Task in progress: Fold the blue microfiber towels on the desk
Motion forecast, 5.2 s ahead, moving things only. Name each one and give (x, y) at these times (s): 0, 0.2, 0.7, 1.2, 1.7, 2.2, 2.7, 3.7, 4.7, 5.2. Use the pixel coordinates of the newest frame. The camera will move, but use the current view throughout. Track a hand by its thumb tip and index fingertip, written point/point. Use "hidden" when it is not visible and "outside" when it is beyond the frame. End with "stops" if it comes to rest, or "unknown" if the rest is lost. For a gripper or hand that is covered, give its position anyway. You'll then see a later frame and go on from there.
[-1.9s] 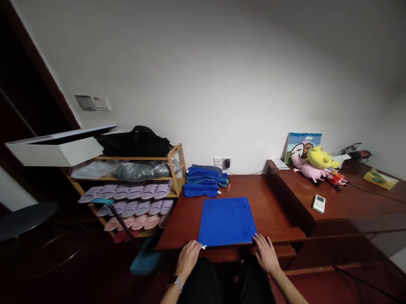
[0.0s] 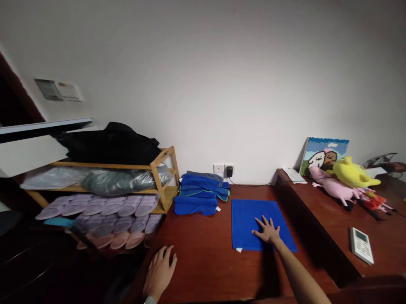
folded blue microfiber towel: (260, 224) (261, 214) (261, 203) stops
long blue microfiber towel: (196, 205) (196, 205) (196, 205) (196, 205) (196, 219) (213, 259) (215, 273) outside outside outside
left hand: (173, 255)/(172, 247) (173, 255)/(172, 247) (172, 255)/(170, 248) (172, 257)/(172, 249) (171, 258)/(172, 249) (170, 256)/(173, 249) outside/(242, 293) outside outside outside/(139, 284)
right hand: (252, 231)/(255, 218) (254, 219)/(257, 209) (255, 207)/(258, 199) (234, 210)/(232, 210) (201, 247)/(203, 233) outside/(227, 288) outside/(238, 295) outside outside outside

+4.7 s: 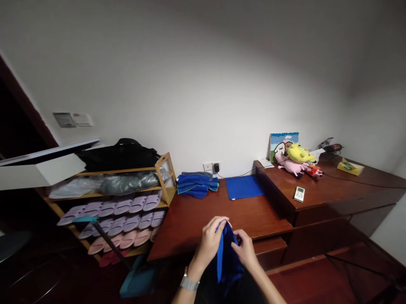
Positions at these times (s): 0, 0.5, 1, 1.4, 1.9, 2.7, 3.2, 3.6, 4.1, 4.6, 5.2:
long blue microfiber towel: (228, 256) (208, 249) (199, 245) (190, 246) (216, 250) (214, 206) (216, 223) (217, 224) stops
left hand: (223, 221)/(228, 220) (164, 203)/(168, 201) unknown
right hand: (233, 243)/(231, 238) (253, 249)/(253, 248) (270, 241)/(267, 242) (280, 244)/(278, 244) (299, 226)/(295, 223) (270, 205)/(268, 203) (269, 230)/(268, 230) (270, 228)/(269, 229) (259, 210)/(259, 209) (254, 206)/(255, 203) (238, 203)/(237, 198)

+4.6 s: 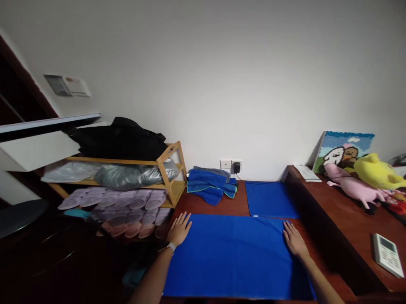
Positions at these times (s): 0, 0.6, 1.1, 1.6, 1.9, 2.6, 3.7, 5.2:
right hand: (284, 231)/(283, 223) (262, 224)/(262, 214) (241, 229)/(242, 218) (285, 229)/(288, 220) (286, 230)/(288, 220) (227, 228)/(229, 217) (259, 221)/(261, 212) (256, 225)/(256, 214)

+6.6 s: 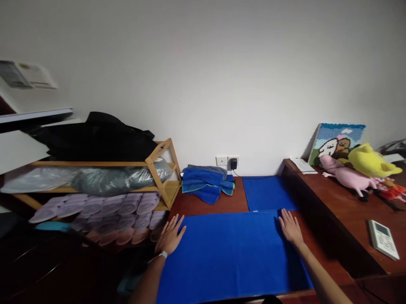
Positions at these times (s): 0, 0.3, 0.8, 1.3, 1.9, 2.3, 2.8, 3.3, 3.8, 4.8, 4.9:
left hand: (184, 226)/(183, 215) (184, 226)/(183, 215) (185, 227)/(183, 215) (184, 226)/(182, 215) (182, 234)/(182, 222) (184, 259)/(182, 242) (184, 258)/(183, 241) unknown
right hand: (279, 218)/(281, 210) (225, 221)/(226, 208) (220, 227)/(221, 215) (279, 222)/(281, 212) (268, 242)/(269, 228) (202, 257)/(204, 240) (253, 249)/(256, 234) (295, 245)/(293, 234) (216, 276)/(216, 253) (299, 259)/(301, 243) unknown

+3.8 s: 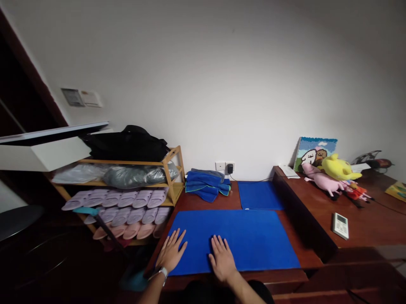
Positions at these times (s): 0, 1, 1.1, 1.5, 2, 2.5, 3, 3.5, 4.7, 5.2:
right hand: (211, 254)/(212, 238) (282, 249)/(285, 238) unknown

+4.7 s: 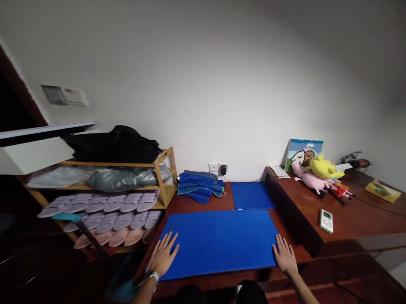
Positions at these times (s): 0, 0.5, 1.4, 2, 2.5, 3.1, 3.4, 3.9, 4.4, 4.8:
left hand: (177, 245)/(177, 232) (177, 245)/(176, 233) (177, 245)/(177, 233) (177, 236)/(177, 229) (181, 225)/(180, 216) stops
right hand: (274, 247)/(276, 236) (274, 247)/(276, 235) (274, 247)/(277, 236) (262, 236)/(266, 228) (198, 223)/(201, 215) (264, 221)/(266, 214) (258, 215)/(259, 210) (205, 225)/(207, 216) (262, 221)/(264, 213) (261, 217)/(263, 212)

